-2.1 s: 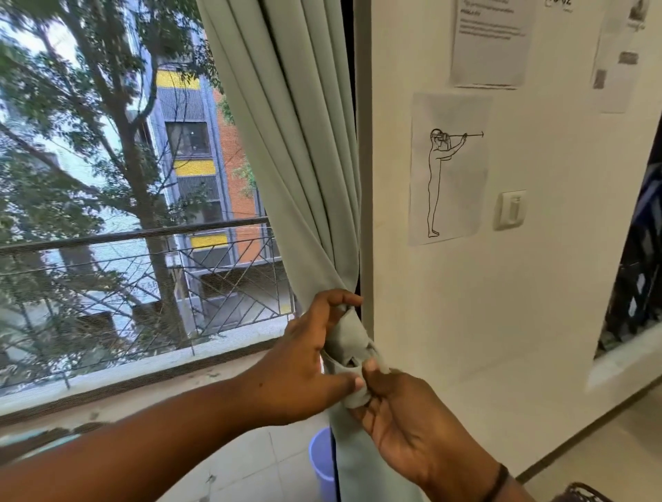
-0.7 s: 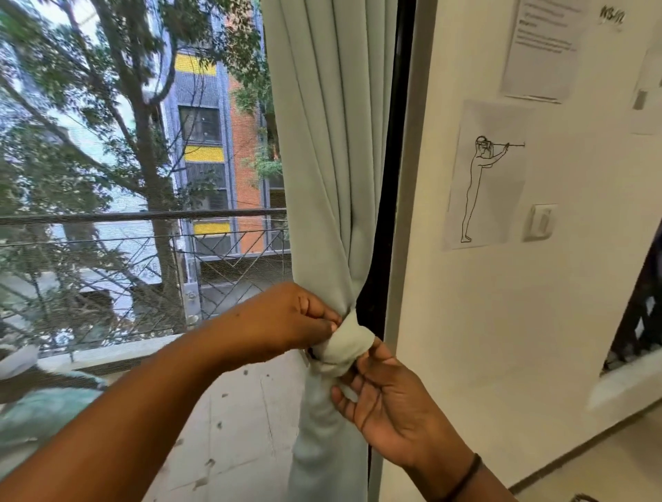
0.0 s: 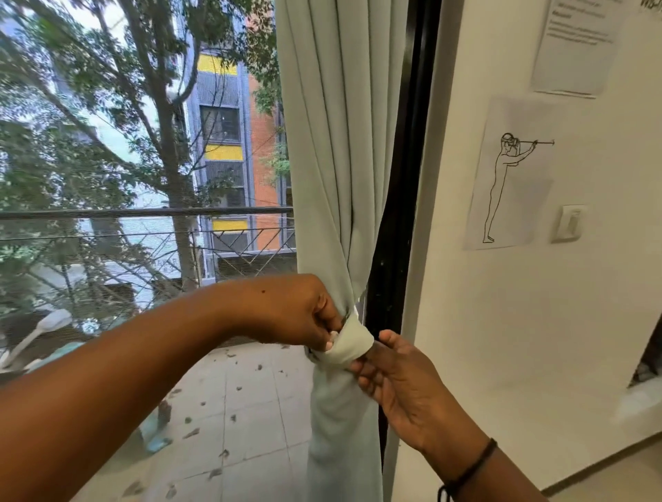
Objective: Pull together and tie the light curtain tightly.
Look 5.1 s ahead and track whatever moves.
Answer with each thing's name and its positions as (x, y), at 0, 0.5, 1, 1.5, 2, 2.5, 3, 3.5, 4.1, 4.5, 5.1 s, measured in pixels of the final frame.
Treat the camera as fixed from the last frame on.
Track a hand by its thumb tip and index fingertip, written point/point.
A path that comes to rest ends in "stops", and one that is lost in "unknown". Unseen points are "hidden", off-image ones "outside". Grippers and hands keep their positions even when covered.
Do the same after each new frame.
light grey-green curtain: (341, 285) (331, 275) (345, 266) (325, 287) (309, 304) (266, 299) (304, 281) (344, 352) (364, 369) (365, 363) (310, 358)
light fabric curtain tieback: (346, 344) (349, 328) (342, 320) (348, 361) (292, 344) (237, 342) (313, 316) stops
left hand: (334, 345)/(350, 340) (333, 314)/(324, 321) (319, 277)/(326, 286) (406, 333)/(379, 379) (265, 307)/(234, 360) (162, 313)/(130, 381) (314, 352)/(309, 338) (323, 414)/(338, 404) (362, 406)/(346, 408) (371, 383)/(366, 409) (295, 381)/(307, 395)
right hand: (353, 342)/(363, 328) (327, 356)/(334, 342) (327, 380)/(320, 362) unknown

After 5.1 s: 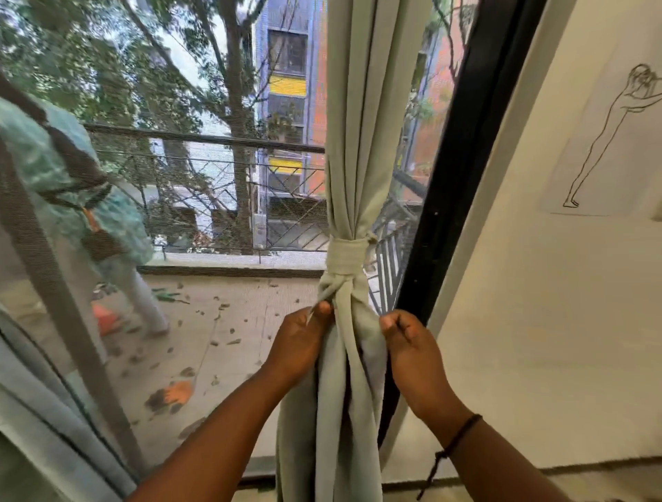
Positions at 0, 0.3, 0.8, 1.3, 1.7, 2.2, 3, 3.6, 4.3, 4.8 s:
light grey-green curtain: (345, 288) (327, 289) (336, 287) (359, 275) (371, 281) (368, 276) (362, 295) (383, 211) (367, 157) outside
left hand: (329, 303)/(337, 322) (293, 282)/(292, 316) (289, 291)/(289, 323) (374, 322)/(352, 306) (387, 321)/(379, 301) (309, 254)/(313, 285) (306, 297)/(297, 301) (360, 167)/(357, 171) (283, 149)/(300, 145) outside
right hand: (381, 313)/(373, 328) (338, 313)/(346, 327) (362, 320)/(380, 338) (390, 330)/(397, 349) (399, 318)/(404, 312) (439, 268)/(451, 301) (414, 331)/(412, 363) (382, 139)/(391, 148) (455, 155)/(451, 153) outside

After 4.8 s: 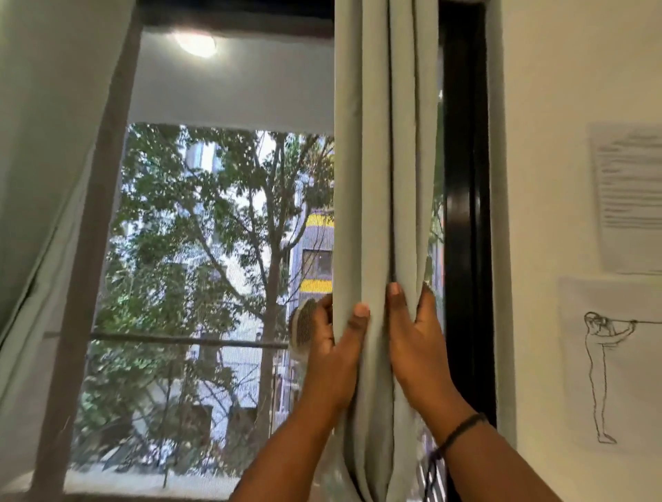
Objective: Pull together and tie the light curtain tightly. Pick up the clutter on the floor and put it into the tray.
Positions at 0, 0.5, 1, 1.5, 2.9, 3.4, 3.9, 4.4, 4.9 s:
light grey-green curtain: (378, 311) (375, 273) (368, 349) outside hidden hidden outside outside outside
left hand: (372, 305)/(353, 288) (328, 297)/(328, 295) (384, 381)/(392, 381) (387, 485)/(373, 452) outside outside outside outside outside
right hand: (390, 285)/(398, 268) (423, 308)/(433, 270) (388, 392)/(392, 357) outside/(405, 493) unknown

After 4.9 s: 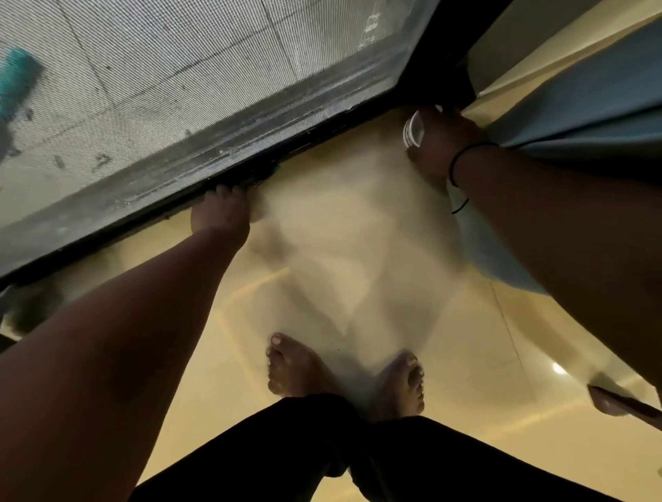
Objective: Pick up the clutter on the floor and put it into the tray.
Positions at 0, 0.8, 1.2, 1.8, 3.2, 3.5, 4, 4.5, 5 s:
white paper cup: (417, 130) (382, 457) hidden hidden hidden hidden hidden hidden hidden
green-capped marker: (250, 177) outside hidden hidden hidden hidden hidden hidden hidden
left hand: (235, 207)/(231, 194) outside/(204, 500) unknown
right hand: (417, 144)/(424, 105) (389, 444)/(352, 368) unknown

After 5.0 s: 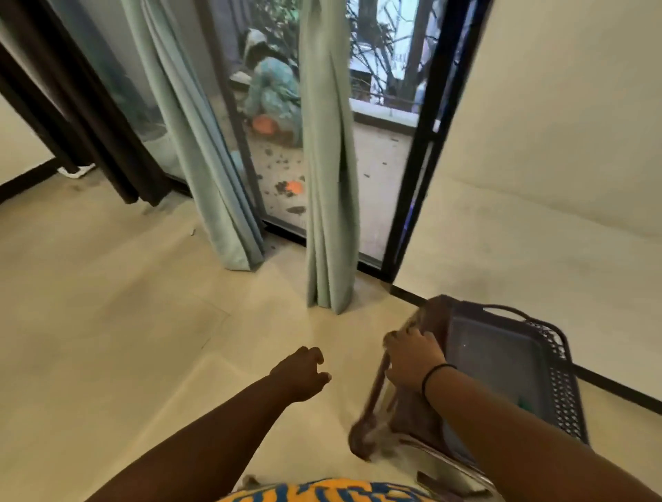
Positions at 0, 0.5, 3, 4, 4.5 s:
small white clip: (193, 231) (193, 231) hidden (187, 228) (178, 215)
small white clip: hidden hidden (224, 203) (229, 216) (199, 206)
left hand: (331, 374)/(320, 359) (169, 279)/(165, 273) (183, 205)/(181, 209) (190, 229)/(189, 231) (180, 218)/(175, 216)
right hand: (387, 364)/(388, 341) (229, 271)/(242, 250) (228, 213)/(234, 217) (235, 219)/(238, 221) (204, 214)/(208, 215)

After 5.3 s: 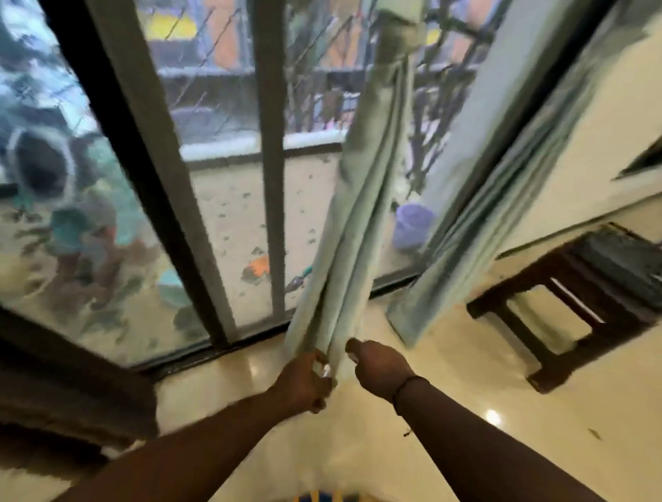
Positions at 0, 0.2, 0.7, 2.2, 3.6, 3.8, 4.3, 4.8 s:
small white clip: (326, 370) (410, 379) outside outside outside outside hidden hidden
small white clip: (353, 357) (463, 377) outside outside outside outside hidden hidden
left hand: (330, 387)/(326, 371) (408, 395)/(413, 377) outside outside outside outside outside outside
right hand: (358, 360)/(348, 342) (462, 376)/(450, 360) outside outside outside outside outside/(657, 284) outside

